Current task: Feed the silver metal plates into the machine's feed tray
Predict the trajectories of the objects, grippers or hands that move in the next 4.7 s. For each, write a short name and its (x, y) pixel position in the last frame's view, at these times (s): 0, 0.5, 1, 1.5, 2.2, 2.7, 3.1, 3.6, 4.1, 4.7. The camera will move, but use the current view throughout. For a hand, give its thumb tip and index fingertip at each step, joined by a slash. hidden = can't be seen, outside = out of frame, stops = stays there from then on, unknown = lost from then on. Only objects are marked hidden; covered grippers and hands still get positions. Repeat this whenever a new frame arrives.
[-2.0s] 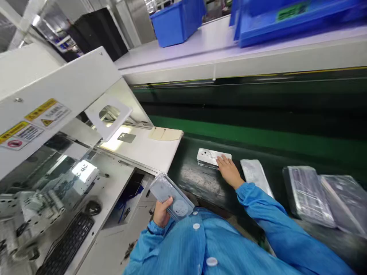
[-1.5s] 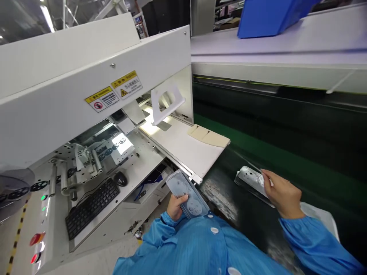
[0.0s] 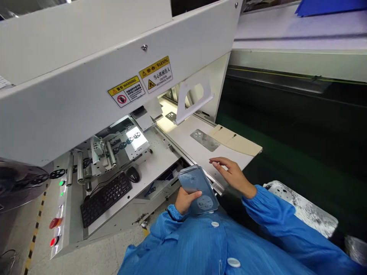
bunch of silver plates in plastic sleeves: (198, 189) (275, 223) (309, 236) (289, 229) (281, 225) (282, 226) (284, 227) (288, 227) stops
left hand: (202, 193)/(199, 184) (283, 237)/(274, 219) (300, 246)/(299, 233) (280, 233)/(281, 225) (278, 233)/(278, 220) (279, 232)/(277, 222) (279, 233)/(277, 221) (281, 233)/(277, 221) (285, 232)/(278, 223) (284, 237)/(280, 220)
right hand: (212, 163)/(207, 160) (310, 210)/(299, 205) (341, 243)/(326, 235) (321, 241)/(308, 238) (311, 234)/(297, 230) (310, 234)/(300, 232) (317, 234)/(307, 233) (321, 231)/(309, 228) (321, 228)/(311, 229) (329, 235)/(313, 233)

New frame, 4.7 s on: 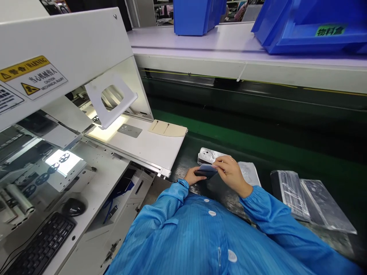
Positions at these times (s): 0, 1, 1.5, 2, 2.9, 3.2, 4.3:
bunch of silver plates in plastic sleeves: (206, 170) (205, 171) (208, 170) (208, 173) (198, 178) (196, 182) (163, 187)
silver metal plate: (214, 156) (214, 156) (214, 156) (214, 156) (214, 156) (218, 159) (146, 142)
clear plastic sleeve: hidden (206, 166) (211, 162) (212, 164) (236, 186) hidden hidden
left hand: (208, 179)/(206, 170) (208, 177)/(205, 171) (208, 177)/(205, 174) (210, 180)/(206, 173) (200, 180)/(196, 176) (198, 184)/(195, 179) (165, 189)/(167, 186)
right hand: (216, 164)/(212, 167) (214, 164)/(211, 167) (220, 156)/(218, 158) (219, 159)/(218, 161) (226, 168)/(223, 164) (224, 168)/(221, 163) (160, 156)/(152, 152)

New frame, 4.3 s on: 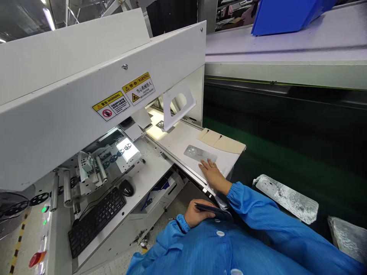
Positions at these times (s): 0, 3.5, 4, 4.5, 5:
bunch of silver plates in plastic sleeves: (213, 212) (322, 262) (325, 257) (277, 213) (268, 208)
silver metal plate: (200, 154) (176, 135) stops
left hand: (217, 216)/(217, 211) (333, 271)/(318, 256) (334, 267)/(316, 250) (272, 218)/(270, 207) (263, 213)/(262, 202)

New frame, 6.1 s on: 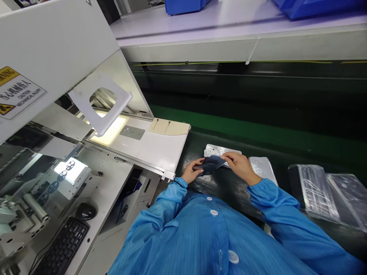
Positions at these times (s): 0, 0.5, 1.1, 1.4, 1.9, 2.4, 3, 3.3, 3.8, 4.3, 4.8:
bunch of silver plates in plastic sleeves: (209, 165) (208, 172) (207, 174) (206, 175) (204, 176) (203, 173) (203, 174) (189, 183) (160, 189) (145, 188) (133, 191)
silver metal plate: (222, 152) (222, 152) (222, 152) (222, 152) (222, 152) (222, 152) (223, 155) (223, 154) (223, 154) (155, 140) (144, 135)
left hand: (203, 171)/(202, 166) (205, 174)/(205, 168) (203, 175)/(203, 170) (203, 177)/(204, 170) (202, 178)/(201, 169) (203, 178)/(201, 170) (202, 174)/(200, 169) (185, 180)/(183, 171) (155, 189)/(153, 176) (141, 190)/(142, 177) (127, 191)/(129, 181)
right hand: (222, 156)/(220, 159) (218, 167)/(216, 168) (217, 167)/(213, 171) (214, 168)/(214, 173) (211, 169)/(207, 172) (213, 166)/(209, 169) (226, 158)/(224, 153) (227, 163)/(222, 158) (226, 165)/(220, 163) (164, 146)/(158, 143) (138, 152)/(142, 142)

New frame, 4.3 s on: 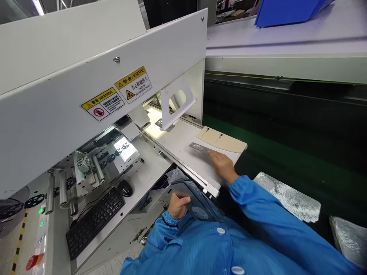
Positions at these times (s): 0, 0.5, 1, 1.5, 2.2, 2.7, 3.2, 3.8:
bunch of silver plates in plastic sleeves: (192, 197) (177, 194) (177, 193) (208, 190) (325, 269) outside outside outside
silver metal plate: (204, 150) (191, 141) stops
left hand: (190, 198)/(188, 183) (173, 192)/(173, 182) (173, 191)/(171, 184) (210, 190)/(208, 184) (315, 259)/(333, 268) (332, 249)/outside (321, 254)/outside (316, 260)/outside
right hand: (216, 160)/(208, 155) (183, 156)/(188, 147) (185, 154)/(190, 145) (207, 162)/(208, 165) outside/(360, 211) outside outside outside

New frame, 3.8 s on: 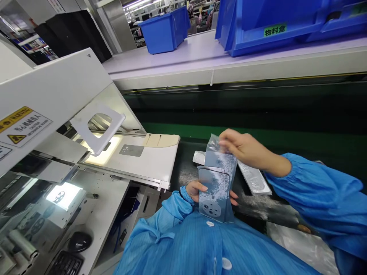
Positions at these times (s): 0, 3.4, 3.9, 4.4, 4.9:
bunch of silver plates in plastic sleeves: (216, 191) (252, 204) (247, 203) (239, 199) (176, 180)
silver metal plate: hidden (259, 209) (254, 207) (246, 204) (196, 187)
clear plastic sleeve: (221, 159) (329, 253) (313, 248) (313, 248) hidden
left hand: (205, 190)/(233, 195) (252, 202)/(264, 206) (247, 201)/(258, 205) (239, 196)/(243, 193) (178, 180)/(182, 176)
right hand: (219, 141)/(220, 146) (287, 228)/(290, 226) unknown

